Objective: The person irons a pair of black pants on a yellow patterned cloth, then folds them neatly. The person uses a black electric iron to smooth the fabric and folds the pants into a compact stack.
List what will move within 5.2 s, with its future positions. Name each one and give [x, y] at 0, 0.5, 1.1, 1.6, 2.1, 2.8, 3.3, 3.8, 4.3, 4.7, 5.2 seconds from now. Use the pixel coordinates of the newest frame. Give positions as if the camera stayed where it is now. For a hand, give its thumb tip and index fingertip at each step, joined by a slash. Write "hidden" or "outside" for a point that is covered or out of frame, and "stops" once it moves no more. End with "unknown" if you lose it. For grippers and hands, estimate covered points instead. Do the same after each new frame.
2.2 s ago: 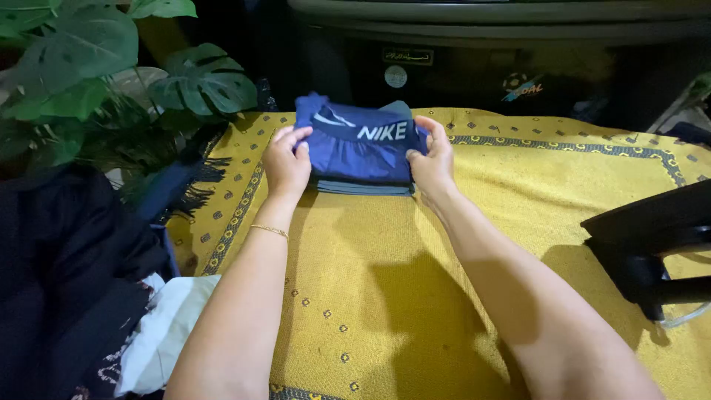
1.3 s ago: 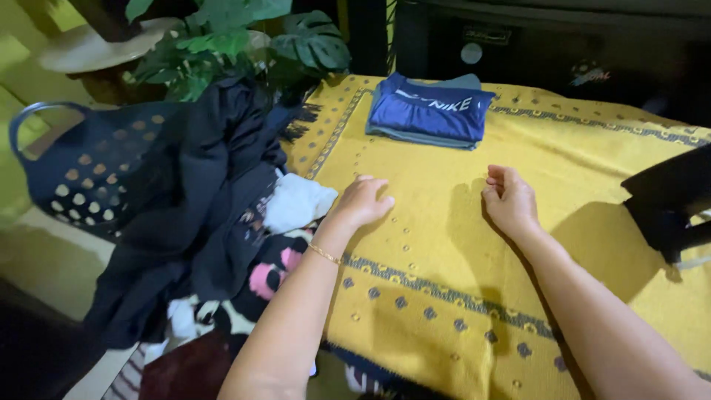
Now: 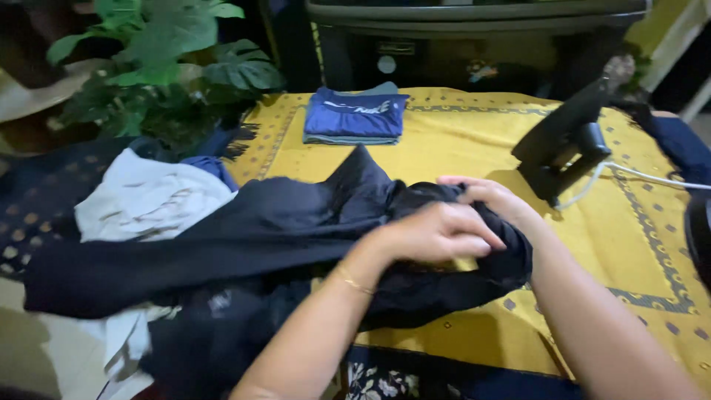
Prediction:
black pants: [306, 239] [418, 256] [422, 249] [455, 240] [461, 233] [502, 217] [471, 248] [505, 240] [495, 258] [463, 273] [455, 269]
black electric iron: [564, 144] [564, 144] [564, 144] [564, 144] [564, 144] [564, 144] [564, 144] [564, 144] [564, 144] [564, 144] [622, 151]
left hand: [485, 249]/[501, 245] [416, 197]/[395, 192] [387, 180]/[405, 152] [424, 135]/[428, 112] [424, 218]/[437, 216] [377, 120]/[373, 100] [337, 151]/[344, 137] [362, 138]/[366, 131] [375, 170]/[383, 162] [377, 190]/[357, 190] [388, 193]/[376, 195]
right hand: [461, 199]/[441, 180] [495, 234]/[493, 221] [480, 221]/[471, 205] [500, 142]/[532, 105] [535, 102]/[525, 116] [603, 138]/[562, 105] [570, 220]/[538, 158] [564, 159]/[584, 176] [565, 200]/[564, 189] [547, 212]/[591, 205] [592, 157]/[614, 167]

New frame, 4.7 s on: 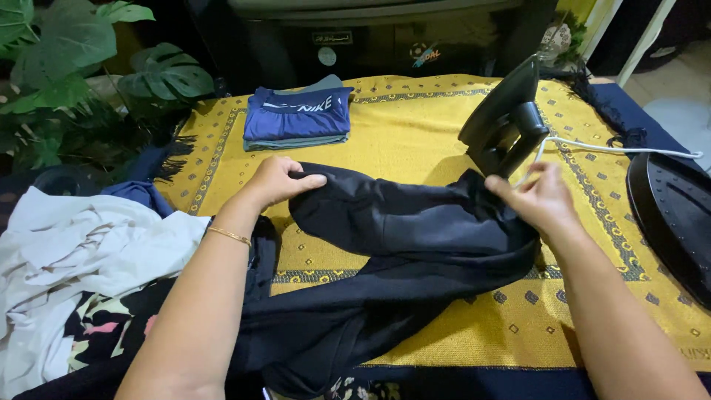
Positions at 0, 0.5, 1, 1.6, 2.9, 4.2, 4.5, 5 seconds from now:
black pants: [400, 267] [396, 258] [416, 252] [419, 254] [416, 246] [453, 238] [450, 248] [445, 229]
black electric iron: [505, 122] [515, 124] [661, 127] outside outside stops
left hand: [319, 186]/[300, 188] [333, 186]/[323, 190] [371, 178]/[362, 191] [379, 175]/[370, 180] [365, 162]/[355, 158] [337, 123]/[340, 108] [346, 121]/[348, 78] [333, 125]/[338, 116]
right hand: [488, 185]/[529, 172] [522, 126]/[544, 133] [659, 95]/[695, 101] [700, 180]/outside [601, 179]/[621, 153] [585, 121]/[573, 117] [574, 185]/[553, 153] [556, 101]/[554, 109]

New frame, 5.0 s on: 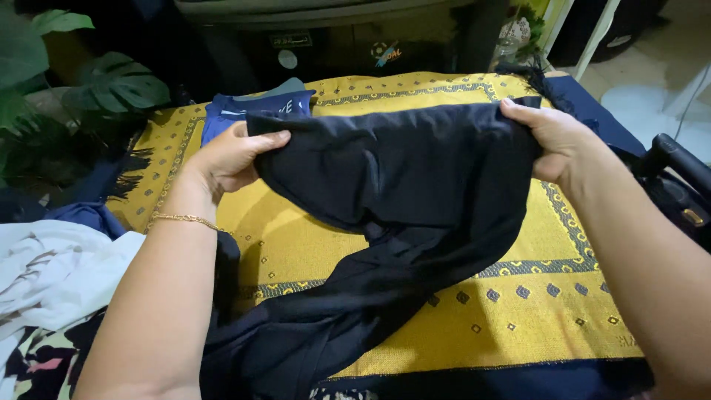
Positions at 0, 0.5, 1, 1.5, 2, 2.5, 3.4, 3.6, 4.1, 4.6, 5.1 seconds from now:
black pants: [405, 233] [375, 218] [365, 222] [364, 224] [324, 207] [300, 166] [331, 179] [331, 198] [308, 172] [320, 186] [321, 192]
left hand: [288, 139]/[293, 130] [364, 20]/[356, 6] [309, 11]/[392, 17] [383, 33]/[358, 7] [304, 3]/outside [206, 96]/[208, 83] [148, 29]/[176, 29] [160, 51]/[185, 51] [65, 127]/[92, 115] [83, 137]/[106, 123] [113, 212]/[117, 197]
right hand: [497, 105]/[497, 113] outside [343, 39]/[373, 33] [396, 100]/[349, 25] [370, 248]/[379, 235] [477, 113]/[489, 87] [446, 215]/[464, 183] [467, 266]/[479, 222] [535, 137]/[524, 125] [440, 206]/[441, 173] [500, 167]/[485, 158]

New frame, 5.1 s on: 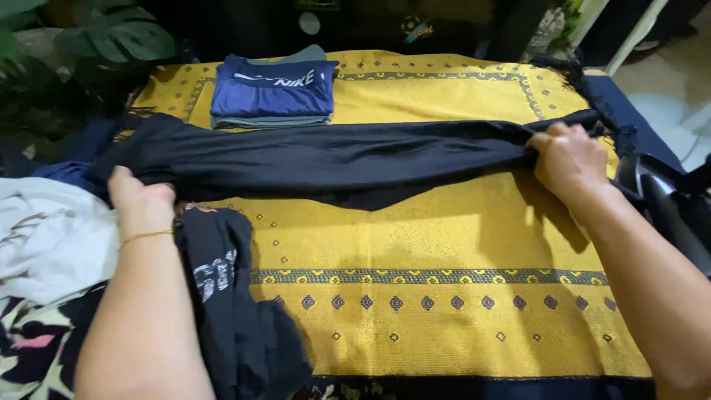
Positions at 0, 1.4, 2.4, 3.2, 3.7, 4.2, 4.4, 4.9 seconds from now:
black pants: [344, 161] [354, 174] [388, 174] [368, 178] [373, 204] [364, 204] [365, 194] [360, 199]
left hand: [123, 161]/[128, 146] [177, 164]/[178, 155] [327, 186]/[322, 183] [283, 138]/[296, 165] [296, 174]/[297, 161] [274, 136]/[288, 133] [233, 158]/[243, 156] [302, 191]/[307, 176]
right hand: [541, 153]/[525, 142] [512, 128]/[540, 105] [561, 193]/[553, 195] [582, 218]/[557, 228] [561, 193]/[560, 161] [563, 182]/[555, 169] [620, 126]/[617, 111] [588, 153]/[598, 153]

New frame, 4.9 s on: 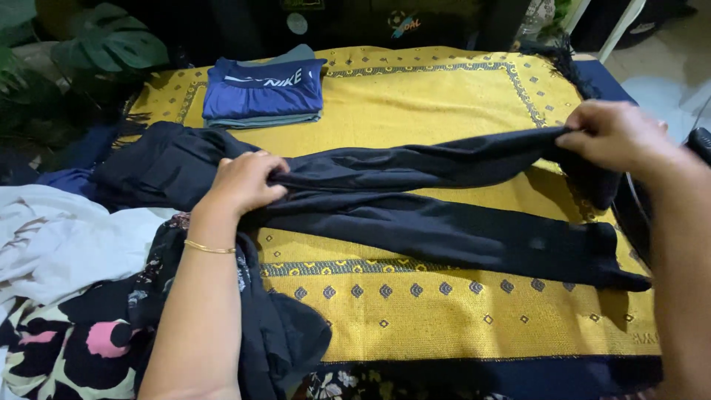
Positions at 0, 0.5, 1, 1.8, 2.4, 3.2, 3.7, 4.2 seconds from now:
black pants: [339, 194] [347, 190] [351, 191] [354, 192] [340, 193] [349, 163] [342, 159] [342, 164]
left hand: [281, 189]/[286, 174] [220, 146]/[227, 136] [199, 136]/[204, 148] [247, 133]/[218, 97] [253, 183]/[268, 173] [240, 144]/[249, 130] [209, 152]/[220, 149] [233, 137]/[243, 103]
right hand: [560, 139]/[570, 137] [533, 152]/[549, 113] [556, 186]/[549, 179] [590, 121]/[590, 100] [555, 240]/[555, 225] [548, 135]/[546, 117] [558, 132]/[578, 102] [530, 131]/[526, 127]

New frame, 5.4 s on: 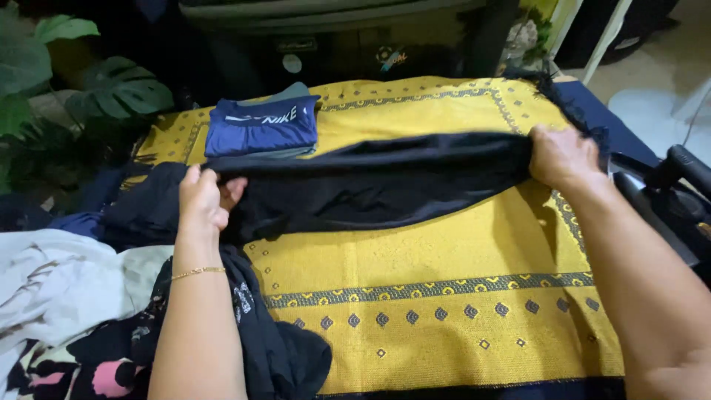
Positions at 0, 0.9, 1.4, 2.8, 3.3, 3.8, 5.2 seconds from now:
black pants: [339, 191] [332, 194] [336, 179] [350, 213] [349, 218] [341, 219] [345, 213]
left hand: [215, 176]/[214, 168] [199, 229]/[217, 218] [203, 212]/[218, 202] [322, 236]/[321, 231] [287, 195]/[288, 194] [269, 175]/[269, 171] [302, 267]/[302, 251]
right hand: [544, 156]/[540, 150] [557, 195]/[539, 187] [573, 164]/[570, 168] [515, 217]/[518, 208] [537, 176]/[541, 167] [579, 115]/[579, 102] [545, 259]/[534, 231]

